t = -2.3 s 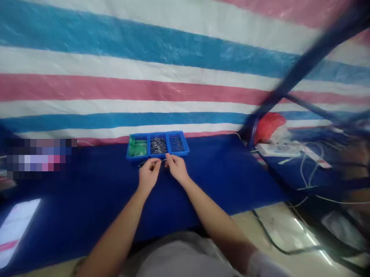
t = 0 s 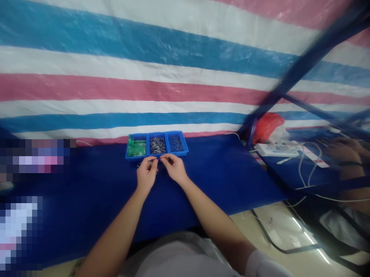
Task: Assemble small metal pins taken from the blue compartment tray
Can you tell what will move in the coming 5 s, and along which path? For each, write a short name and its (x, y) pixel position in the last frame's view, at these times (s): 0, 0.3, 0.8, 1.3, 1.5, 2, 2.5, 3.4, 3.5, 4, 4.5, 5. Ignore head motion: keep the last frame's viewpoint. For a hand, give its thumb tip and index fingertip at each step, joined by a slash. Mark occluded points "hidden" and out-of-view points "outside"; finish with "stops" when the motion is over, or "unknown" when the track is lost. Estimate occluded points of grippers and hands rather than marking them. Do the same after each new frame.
left hand: (157, 161)/(156, 159) (155, 160)/(156, 164) (157, 161)/(157, 162) (158, 161)/(157, 160) (157, 161)/(158, 163) (158, 162)/(158, 160) (156, 161)/(157, 165) (156, 161)/(157, 163) (157, 161)/(156, 161) (155, 160)/(156, 169) (155, 161)/(154, 169) (156, 161)/(157, 161)

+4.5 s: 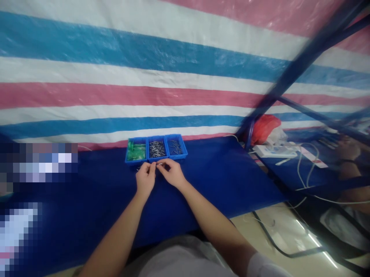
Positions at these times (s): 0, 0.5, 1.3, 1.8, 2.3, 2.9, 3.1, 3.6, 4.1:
left hand: (154, 163)/(154, 172) (155, 163)/(156, 164) (156, 164)/(157, 165) (157, 165)/(158, 166) (156, 164)/(157, 165) (156, 165)/(158, 168) (156, 165)/(158, 168) (157, 164)/(157, 167) (155, 164)/(157, 170)
right hand: (158, 165)/(156, 163) (160, 163)/(157, 162) (159, 164)/(159, 164) (160, 162)/(161, 167) (159, 164)/(158, 162) (160, 164)/(159, 166) (160, 164)/(159, 166) (160, 162)/(160, 170) (160, 160)/(160, 172)

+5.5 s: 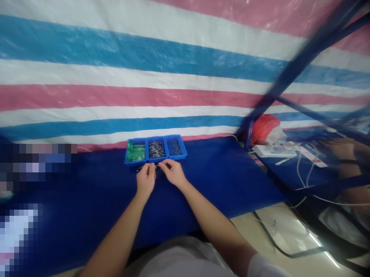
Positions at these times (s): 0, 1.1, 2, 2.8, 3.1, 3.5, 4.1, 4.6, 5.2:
thin metal pin: (157, 165) (159, 163) (165, 157) hidden hidden hidden hidden hidden hidden
right hand: (160, 163)/(159, 168) (159, 164)/(158, 166) (165, 156)/(166, 163) (163, 167)/(159, 165) (162, 167)/(160, 166) (163, 168)/(162, 168) (160, 165)/(160, 167) stops

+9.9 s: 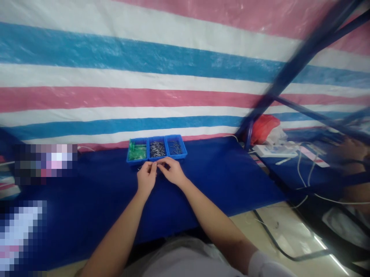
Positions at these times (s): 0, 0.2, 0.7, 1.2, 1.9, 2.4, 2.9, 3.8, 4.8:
thin metal pin: (157, 162) (158, 162) (159, 162) (160, 162) (160, 161) (160, 161) (160, 161) (168, 154) hidden
right hand: (159, 164)/(156, 163) (159, 164)/(156, 164) (160, 162)/(160, 166) (160, 162)/(160, 162) (160, 161)/(160, 162) (160, 162)/(160, 162) (160, 162)/(160, 162) (170, 153)/(171, 153) (168, 166)/(166, 163)

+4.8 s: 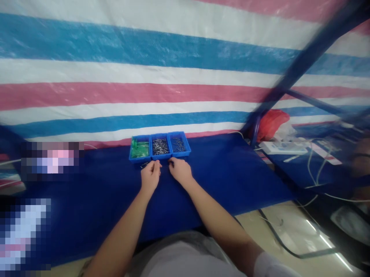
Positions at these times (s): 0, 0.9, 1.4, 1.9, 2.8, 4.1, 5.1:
thin metal pin: hidden hidden hidden (165, 166) (162, 160) stops
left hand: (158, 162)/(161, 168) (158, 162)/(161, 169) (158, 162)/(160, 169) (158, 162)/(160, 169) (160, 162)/(160, 162) stops
right hand: (171, 164)/(168, 161) (168, 166)/(167, 167) (168, 167)/(164, 168) (167, 167)/(168, 166) (164, 161)/(161, 159) stops

